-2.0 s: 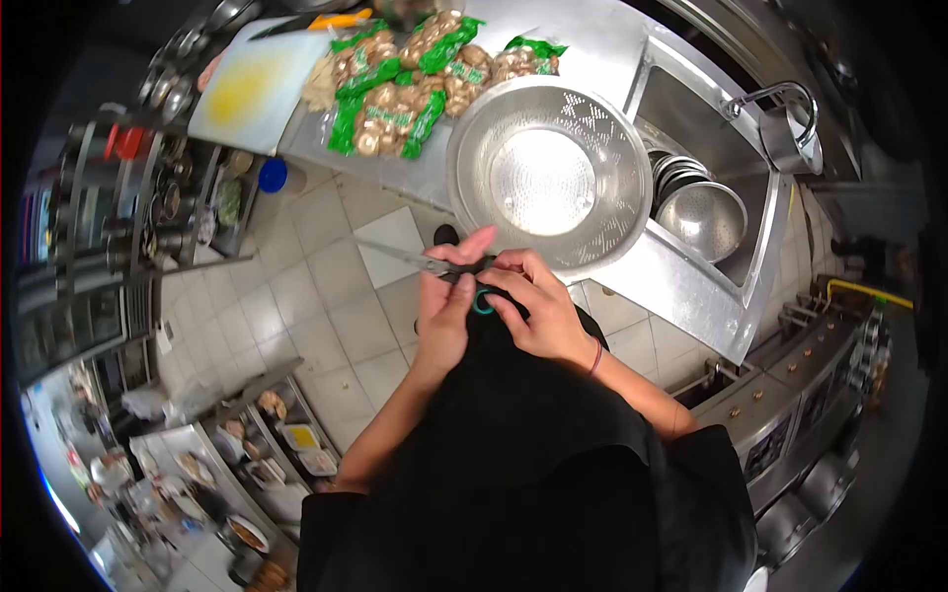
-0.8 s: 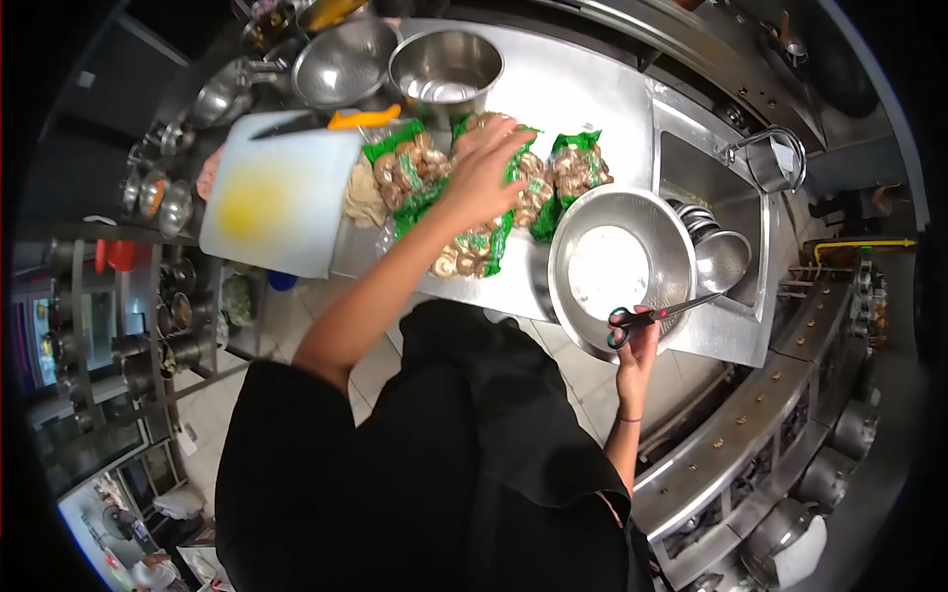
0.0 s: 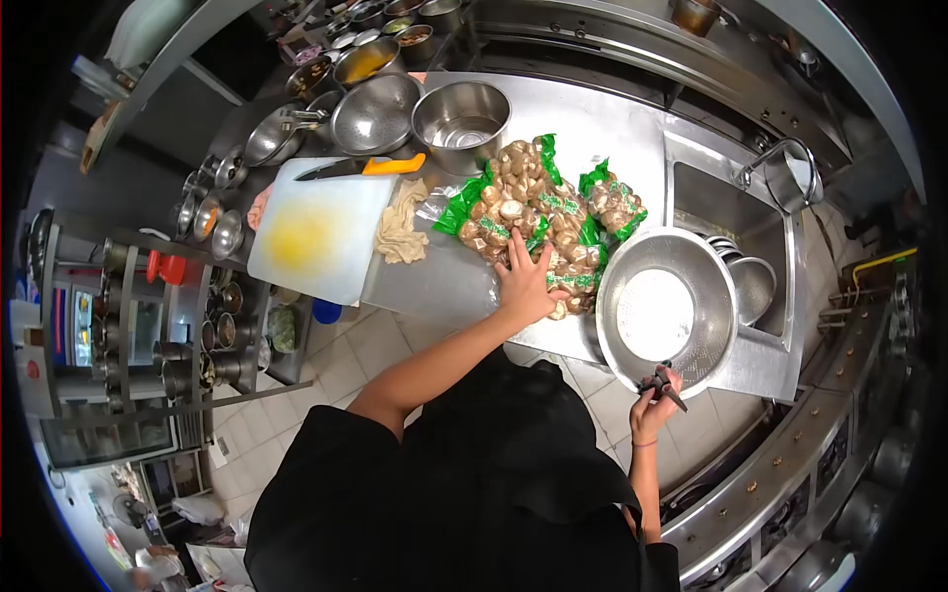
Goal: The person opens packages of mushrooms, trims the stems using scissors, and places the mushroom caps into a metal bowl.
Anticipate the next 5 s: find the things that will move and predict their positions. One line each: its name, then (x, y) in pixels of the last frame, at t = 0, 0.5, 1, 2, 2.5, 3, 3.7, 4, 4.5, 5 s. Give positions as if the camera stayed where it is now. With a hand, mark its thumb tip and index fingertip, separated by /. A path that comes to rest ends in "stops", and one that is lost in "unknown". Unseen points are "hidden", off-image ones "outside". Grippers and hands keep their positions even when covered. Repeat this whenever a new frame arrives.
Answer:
black-handled scissors: (662, 386) (621, 441) (499, 373) (664, 281) (662, 365) (575, 250) (577, 162) (670, 127) (698, 255) (662, 371)
large perforated steel bowl: (665, 311) (622, 349) (425, 294) (475, 294) (475, 294) (457, 297) (452, 274) (480, 254) stops
green and clear mushroom bag: (567, 278) (554, 256) (504, 233) (611, 302) (617, 305) (617, 305) (617, 305) (617, 305) (617, 305) (620, 317)
green and clear mushroom bag: (489, 219) (511, 198) (503, 193) (503, 193) (503, 193) (503, 193) (527, 162) (626, 112) (614, 145) (614, 145)
green and clear mushroom bag: (564, 218) (569, 198) stops
left hand: (564, 295)/(547, 244) (555, 276)/(550, 240) (364, 287)/(378, 268) (390, 299)/(366, 283) (601, 348)/(609, 317) (413, 355)/(406, 348) (398, 329)/(397, 318) (406, 286)/(401, 275) (604, 325)/(617, 306) (619, 314)/(621, 311)
right hand: (653, 386)/(663, 370) (604, 435)/(626, 423) (465, 379)/(490, 348) (649, 296)/(654, 285) (674, 386)/(655, 384) (566, 261)/(577, 221) (572, 170)/(579, 142) (653, 129)/(669, 129) (692, 280)/(681, 260) (668, 392)/(653, 391)

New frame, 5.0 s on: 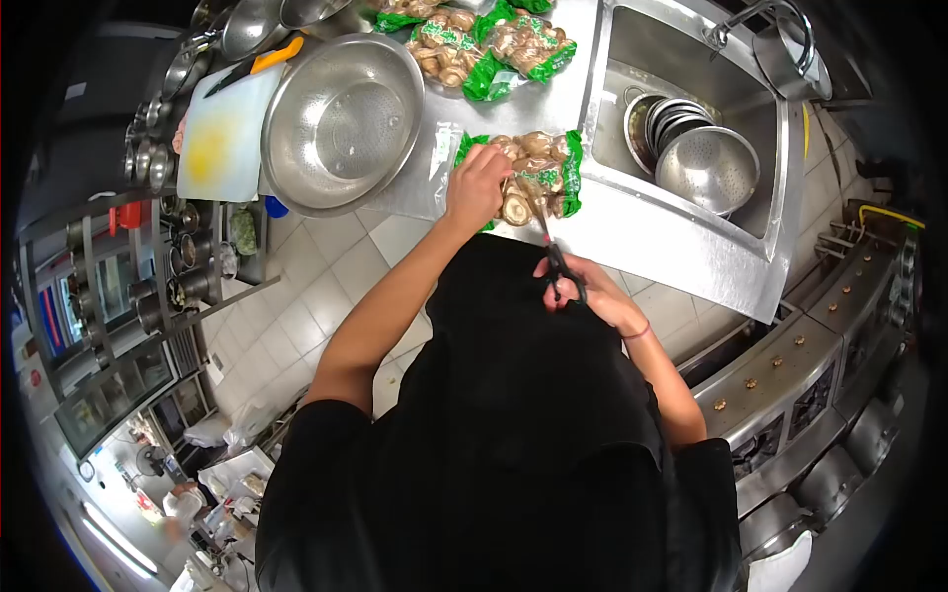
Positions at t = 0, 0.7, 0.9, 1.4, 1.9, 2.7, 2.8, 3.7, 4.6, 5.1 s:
black-handled scissors: (551, 252) (542, 235) (553, 248) (580, 220) (522, 171) (542, 127) (585, 134) (679, 189) (635, 278) (498, 205)
green and clear mushroom bag: (520, 179) (552, 186) (549, 191) (515, 216) (511, 220) (504, 153) stops
shiitake mushroom: hidden hidden hidden hidden hidden hidden hidden hidden (429, 131) (480, 141)
left hand: (506, 174)/(506, 170) (519, 196)/(523, 193) (518, 201)/(519, 199) (483, 203)/(484, 202) (503, 229)/(520, 216) (393, 190)/(408, 175) (349, 150)/(353, 136) (481, 51)/(501, 33) (448, 130)/(449, 113) (471, 156)/(453, 126)
right hand: (553, 283)/(544, 277) (536, 269)/(533, 267) (547, 290)/(547, 279) (542, 234)/(572, 202) (549, 204)/(543, 170) (537, 136)/(551, 100) (560, 140)/(584, 105) (637, 168)/(691, 144) (612, 301)/(624, 267) (483, 251)/(513, 232)

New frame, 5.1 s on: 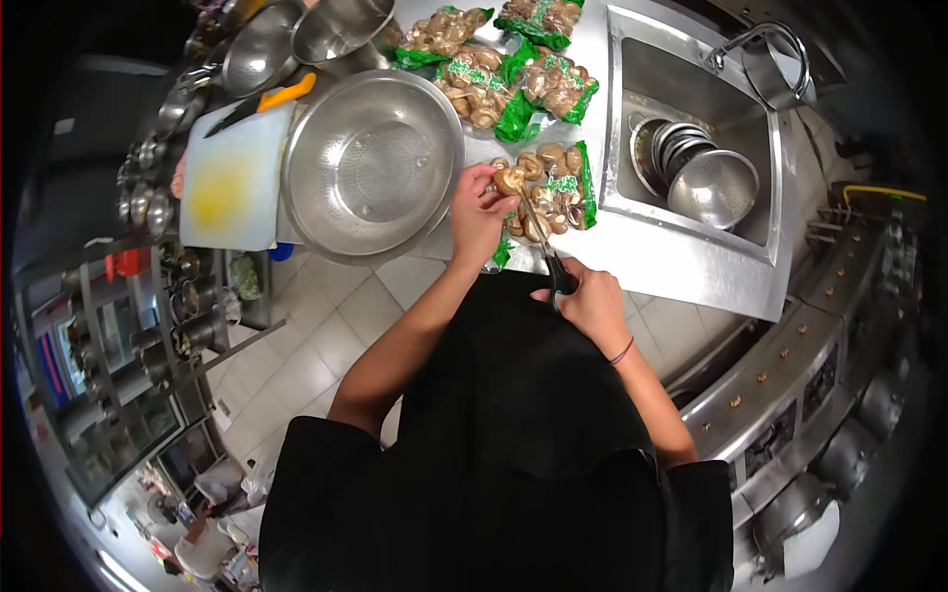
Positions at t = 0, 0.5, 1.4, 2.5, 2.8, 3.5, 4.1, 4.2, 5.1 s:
black-handled scissors: (547, 249) (544, 262) (595, 270) (524, 231) (591, 236) (543, 254) (587, 259) (567, 253) (559, 246)
shiitake mushroom: (507, 181) (533, 198) (347, 147) stops
shiitake mushroom: hidden hidden hidden (488, 217) (505, 191) (514, 204) (388, 139) stops
left hand: (518, 201)/(497, 172) (527, 208)/(522, 179) (509, 185)/(514, 174) (477, 180)/(492, 213) (497, 184)/(516, 166) (517, 213)/(516, 180) (435, 170)/(451, 140) (507, 185)/(531, 166) (516, 188)/(521, 175)
right hand: (538, 294)/(561, 272) (522, 292)/(550, 289) (599, 342)/(582, 279) (551, 293)/(540, 248) (577, 262)/(591, 228) (558, 299)/(560, 272) (594, 299)/(584, 273) (585, 295)/(581, 271) (568, 294)/(572, 273)

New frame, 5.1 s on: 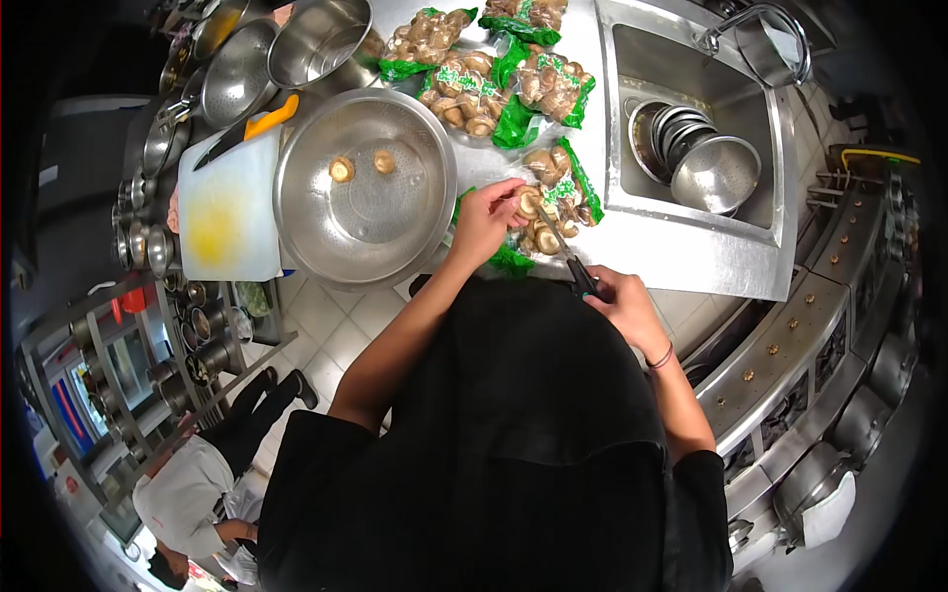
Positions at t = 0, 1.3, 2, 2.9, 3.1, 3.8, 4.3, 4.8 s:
black-handled scissors: (569, 256) (561, 250) (554, 237) (602, 253) (582, 253) (583, 259) (599, 225) (565, 241)
green and clear mushroom bag: (550, 203) (545, 202) (529, 202) (532, 200) stops
shiitake mushroom: (527, 201) (385, 187) stops
shiitake mushroom: hidden hidden hidden hidden (522, 194) (476, 197) (338, 217) (338, 217)
left hand: (521, 200)/(524, 185) (489, 242)/(508, 230) (484, 246)/(473, 247) (494, 237)/(486, 213) (518, 210)/(520, 173) (486, 210)/(470, 175) (500, 219)/(515, 201) (514, 192)/(510, 162)
right hand: (582, 304)/(584, 281) (577, 288)/(577, 269) (581, 272)/(583, 239) (619, 288)/(609, 263) (599, 293)/(591, 270) (589, 296)/(579, 288) (604, 261)/(587, 251) (574, 289)/(577, 257)

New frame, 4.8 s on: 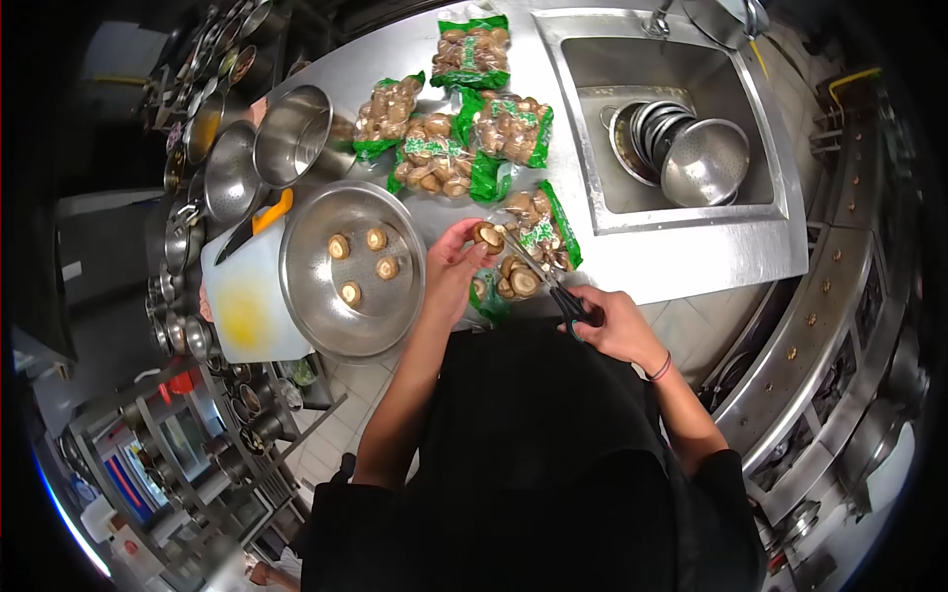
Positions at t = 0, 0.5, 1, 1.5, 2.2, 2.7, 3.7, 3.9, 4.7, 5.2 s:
black-handled scissors: (551, 284) (551, 303) (594, 266) (589, 284) (547, 295) (583, 299) (600, 291) (567, 291) (561, 307) (579, 261)
shiitake mushroom: (489, 237) (497, 258) (360, 255) stops
shiitake mushroom: hidden hidden hidden hidden (511, 246) (499, 257) (368, 290) stops
shiitake mushroom: hidden hidden hidden hidden hidden hidden hidden (499, 239) (506, 235) (470, 249)
left hand: (491, 249)/(483, 220) (503, 277)/(486, 251) (468, 278)/(477, 261) (518, 253)/(512, 231) (509, 266)/(498, 241) (485, 270)/(483, 241) (513, 271)/(514, 247) (499, 253)/(492, 235) (493, 269)/(493, 259) (366, 335)/(323, 330)
right hand: (567, 329)/(567, 296) (569, 327)/(561, 313) (599, 302)/(589, 289) (601, 315)/(589, 294) (567, 333)/(569, 311) (590, 336)/(591, 312) (594, 327)/(590, 290) (588, 335)/(582, 297) (572, 327)/(571, 321) (576, 282)/(564, 270)

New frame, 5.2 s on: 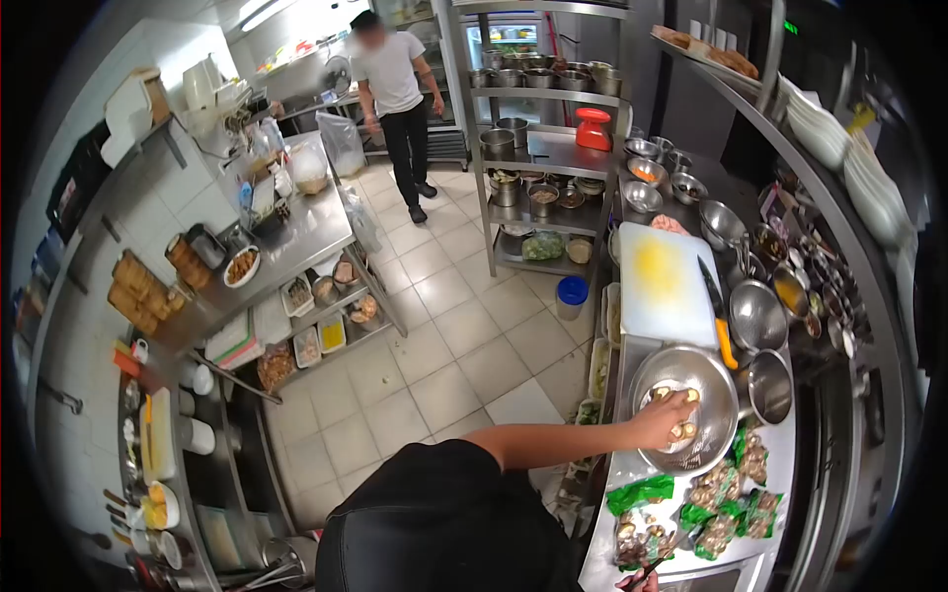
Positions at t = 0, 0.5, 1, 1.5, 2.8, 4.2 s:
black-handled scissors: (647, 570) (598, 468) outside outside outside outside
shiitake mushroom: (654, 494) (658, 467) (662, 439) (662, 439) hidden hidden
left hand: (671, 432)/(693, 408) (520, 355)/(526, 336) (605, 506)/(612, 518) (631, 525)/(633, 521) (685, 452)/(707, 436) (626, 522)/(635, 517)
right hand: (638, 567)/(638, 559) (594, 464)/(591, 462) outside outside outside outside

